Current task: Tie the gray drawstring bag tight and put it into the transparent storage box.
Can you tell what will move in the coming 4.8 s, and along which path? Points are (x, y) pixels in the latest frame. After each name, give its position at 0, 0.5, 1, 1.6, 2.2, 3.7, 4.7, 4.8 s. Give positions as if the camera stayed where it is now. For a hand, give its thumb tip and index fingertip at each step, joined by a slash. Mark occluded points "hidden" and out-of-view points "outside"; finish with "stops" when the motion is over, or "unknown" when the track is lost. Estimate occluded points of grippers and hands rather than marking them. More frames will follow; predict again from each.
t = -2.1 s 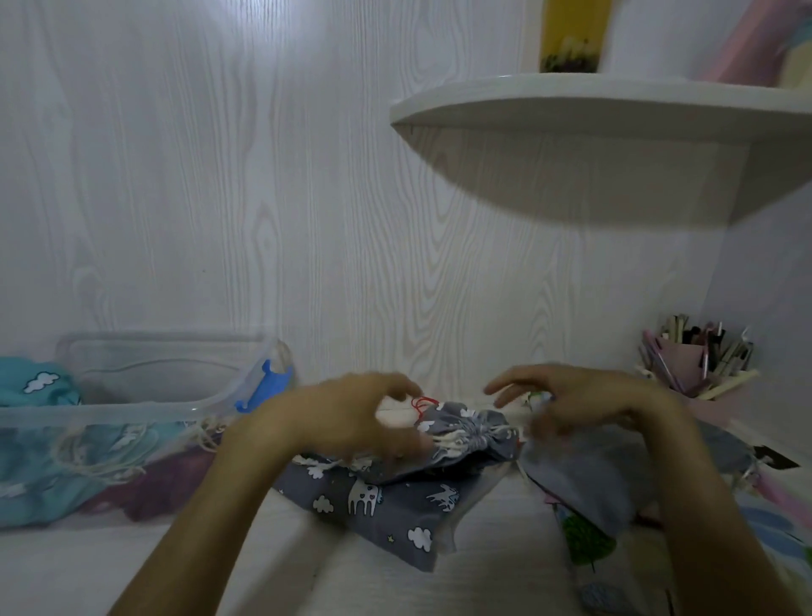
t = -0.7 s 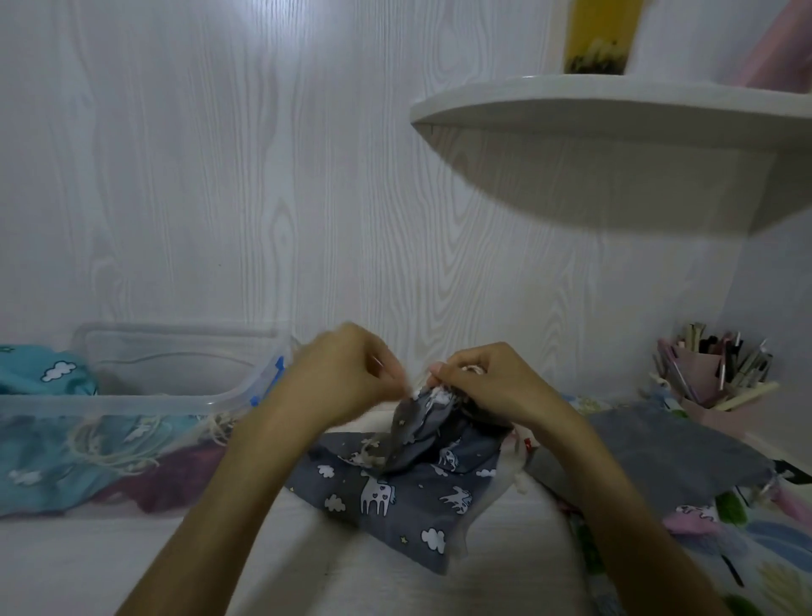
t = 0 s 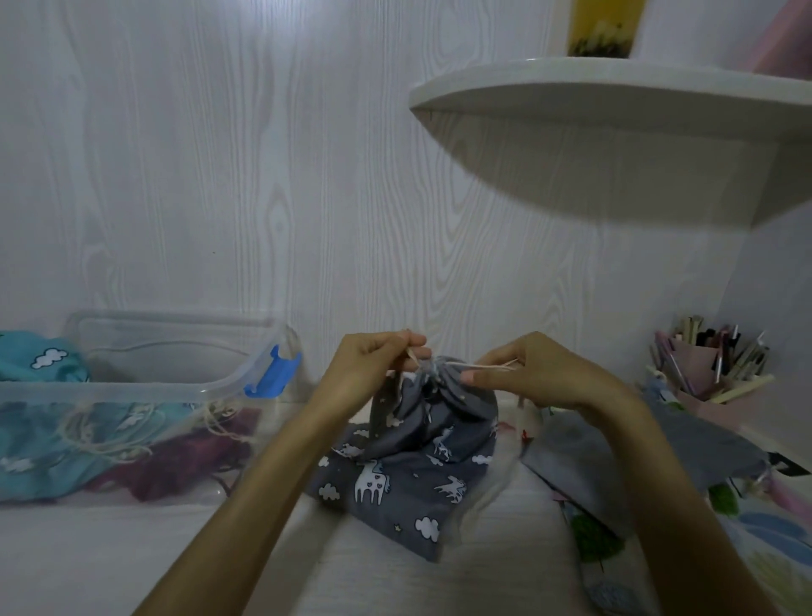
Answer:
gray unicorn-print drawstring bag: (409, 460) (402, 484) (404, 504) (406, 484) (402, 474) (406, 470) (402, 477) (403, 482)
left hand: (409, 329)/(429, 341) (430, 383)/(445, 401) (487, 436)/(493, 472) (439, 389)/(452, 405) (433, 395)/(435, 377) (426, 369)/(427, 361) (405, 345)/(428, 345) (422, 361)/(443, 370)
right hand: (455, 375)/(459, 377) (456, 444)/(466, 458) (441, 334)/(424, 344) (465, 378)/(464, 383) (433, 399)/(427, 402) (455, 391)/(449, 358) (447, 439)/(457, 451) (452, 447)/(460, 455)

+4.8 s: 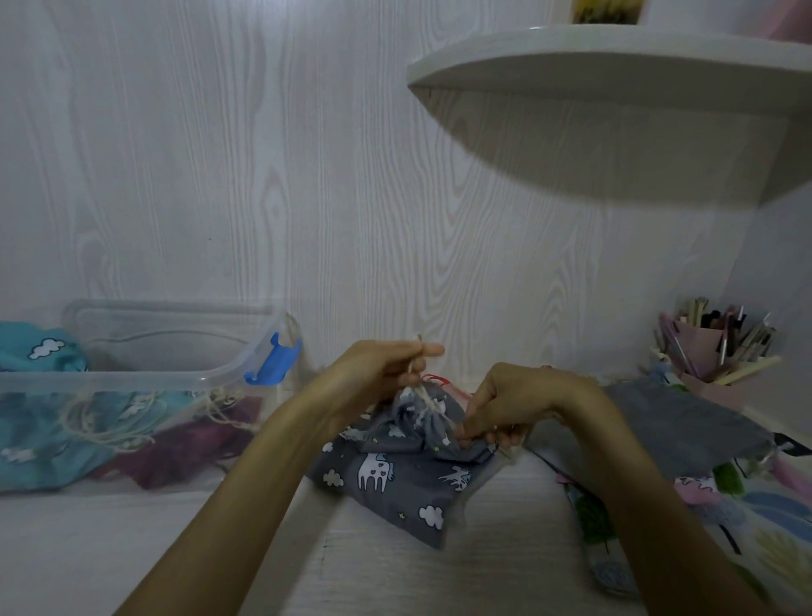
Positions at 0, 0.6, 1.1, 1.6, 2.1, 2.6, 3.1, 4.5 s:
gray unicorn-print drawstring bag: (406, 467) (408, 486) (412, 474) (413, 466) (411, 461) (410, 464) (411, 463) (388, 450)
left hand: (423, 347)/(444, 355) (488, 432)/(452, 460) (448, 384)/(466, 400) (446, 376)/(453, 376) (437, 382)/(438, 374) (426, 370)/(423, 354) (443, 365)/(426, 359) (408, 364)/(406, 358)
right hand: (454, 432)/(463, 440) (436, 313)/(421, 339) (464, 399)/(440, 396) (472, 369)/(475, 396) (448, 363)/(436, 357) (418, 372)/(421, 384) (427, 371)/(417, 365) (439, 363)/(427, 339)

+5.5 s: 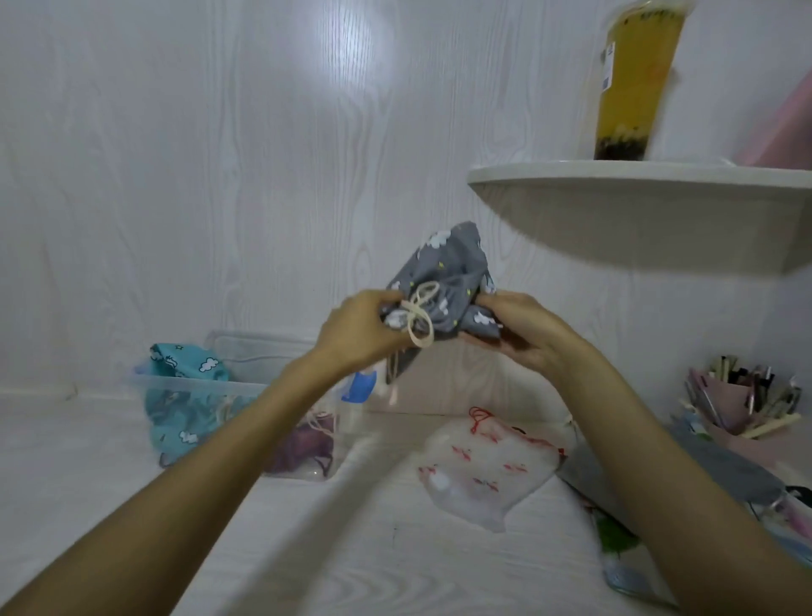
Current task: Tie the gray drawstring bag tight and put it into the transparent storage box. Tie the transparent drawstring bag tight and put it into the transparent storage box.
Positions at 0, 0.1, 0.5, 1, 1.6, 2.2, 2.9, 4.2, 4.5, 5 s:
gray unicorn-print drawstring bag: (440, 290) (413, 262) (313, 351) (303, 381) stops
transparent flamingo-print bag with red drawstring: (488, 467) (488, 467) (488, 467) (488, 467) (468, 482) (452, 512) (495, 457) (473, 466) (482, 495) (469, 499)
left hand: (430, 338)/(412, 323) (397, 302)/(382, 294) (297, 375)/(296, 336) (316, 328)/(302, 334) (439, 442)/(422, 420) (430, 445)/(438, 428) (434, 386)/(454, 396) (443, 355)/(448, 366) (421, 378)/(419, 388) (457, 416)/(457, 442)
right hand: (462, 299)/(450, 298) (436, 270)/(427, 270) (336, 335)/(329, 338) (388, 345)/(377, 353) (482, 478)/(470, 453) (488, 459)/(475, 449) (548, 373)/(543, 374) (467, 397)/(457, 392) (476, 441)/(489, 458) (471, 441)/(478, 452)

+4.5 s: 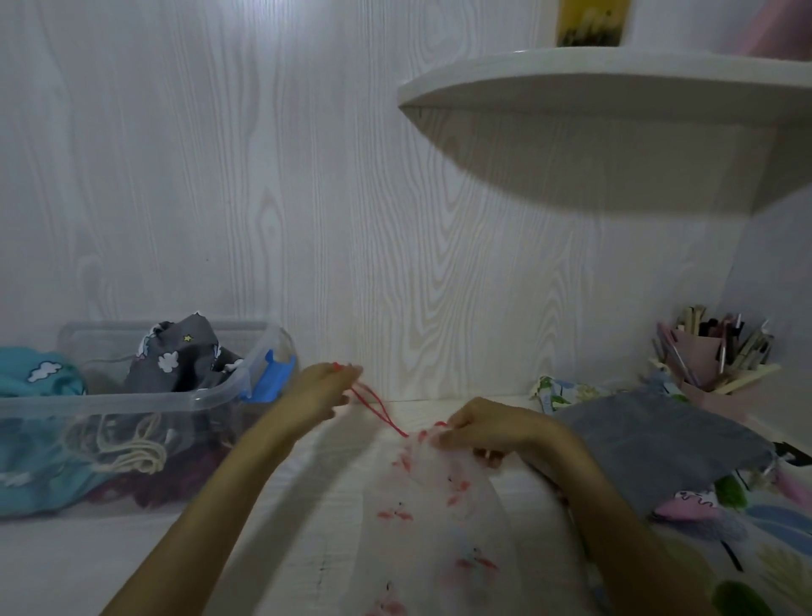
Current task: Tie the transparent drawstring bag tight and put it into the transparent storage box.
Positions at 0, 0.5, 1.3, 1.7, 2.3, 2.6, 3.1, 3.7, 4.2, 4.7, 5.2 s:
transparent flamingo-print bag with red drawstring: (431, 527) (414, 534) (388, 405) (391, 410) (429, 407) (400, 405) (409, 397) (421, 413) (413, 416) (414, 416) (410, 423)
left hand: (355, 363)/(356, 375) (403, 407)/(405, 440) (380, 350)/(385, 343) (402, 330)/(425, 331) (429, 439)/(432, 459) (461, 417)/(459, 437) (444, 410)/(446, 437) (393, 367)/(413, 383) (399, 375)/(414, 385) (409, 401)/(417, 375) (382, 363)/(380, 340)
right hand: (428, 435)/(445, 455) (422, 438)/(431, 450) (427, 393)/(425, 391) (405, 421)/(409, 422) (454, 369)/(469, 411) (389, 356)/(425, 402) (420, 391)/(436, 408) (466, 358)/(475, 373) (413, 377)/(416, 373) (412, 401)/(398, 388) (401, 362)/(387, 389)

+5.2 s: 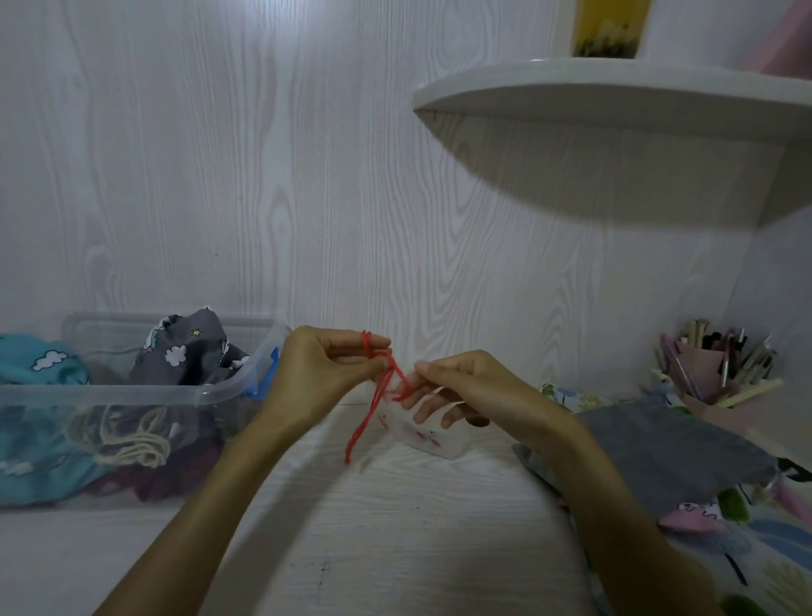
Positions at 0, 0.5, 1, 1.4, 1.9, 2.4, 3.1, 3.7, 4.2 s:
transparent flamingo-print bag with red drawstring: (424, 423) (422, 426) (424, 409) (417, 405) (424, 436) (424, 441) (424, 437) (408, 455) (414, 459)
left hand: (390, 364)/(389, 340) (402, 357)/(406, 344) (388, 343)/(383, 318) (355, 319)/(376, 326) (400, 319)/(427, 336) (425, 388)/(429, 342) (326, 321)/(327, 326) (370, 287)/(408, 302) (434, 337)/(437, 338)
right hand: (410, 363)/(396, 389) (402, 375)/(394, 362) (436, 341)/(416, 352) (483, 306)/(501, 342) (451, 302)/(444, 326) (448, 299)/(441, 321) (503, 307)/(512, 326) (426, 321)/(411, 335) (439, 319)/(416, 315)

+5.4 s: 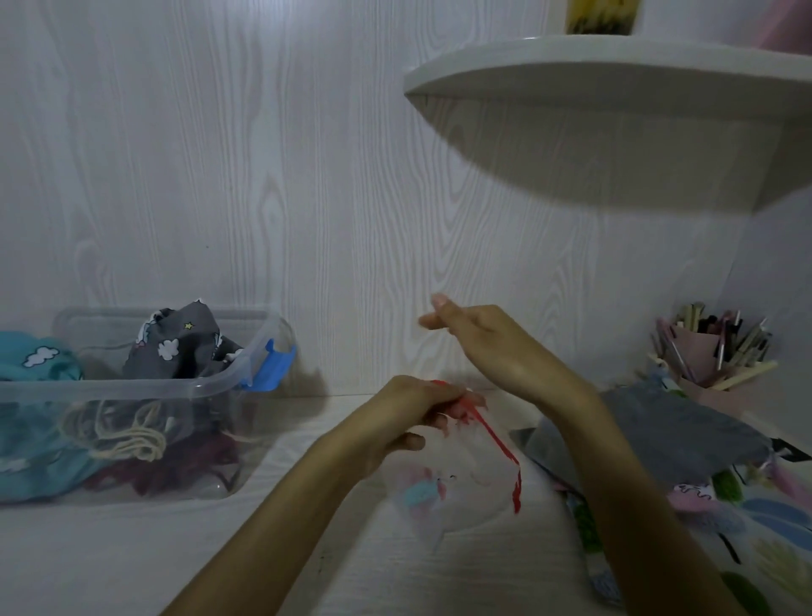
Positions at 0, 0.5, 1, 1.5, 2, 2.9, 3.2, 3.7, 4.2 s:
transparent flamingo-print bag with red drawstring: (447, 472) (413, 450) (398, 441) (396, 444) (402, 447) (390, 457) (393, 463) (391, 466) (407, 430)
left hand: (463, 381)/(484, 407) (426, 327)/(451, 335) (415, 335)/(421, 332) (428, 355)/(438, 337) (421, 361)/(424, 338) (420, 337)/(408, 330) (421, 344)/(415, 331) (410, 345)/(412, 331) (389, 320)/(395, 321)
right hand: (432, 295)/(410, 317) (441, 374)/(438, 369) (437, 350)/(437, 360) (427, 349)/(407, 333) (423, 352)/(414, 352) (417, 345)/(400, 338) (421, 348)/(403, 341) (421, 332)/(409, 339) (453, 327)/(448, 341)

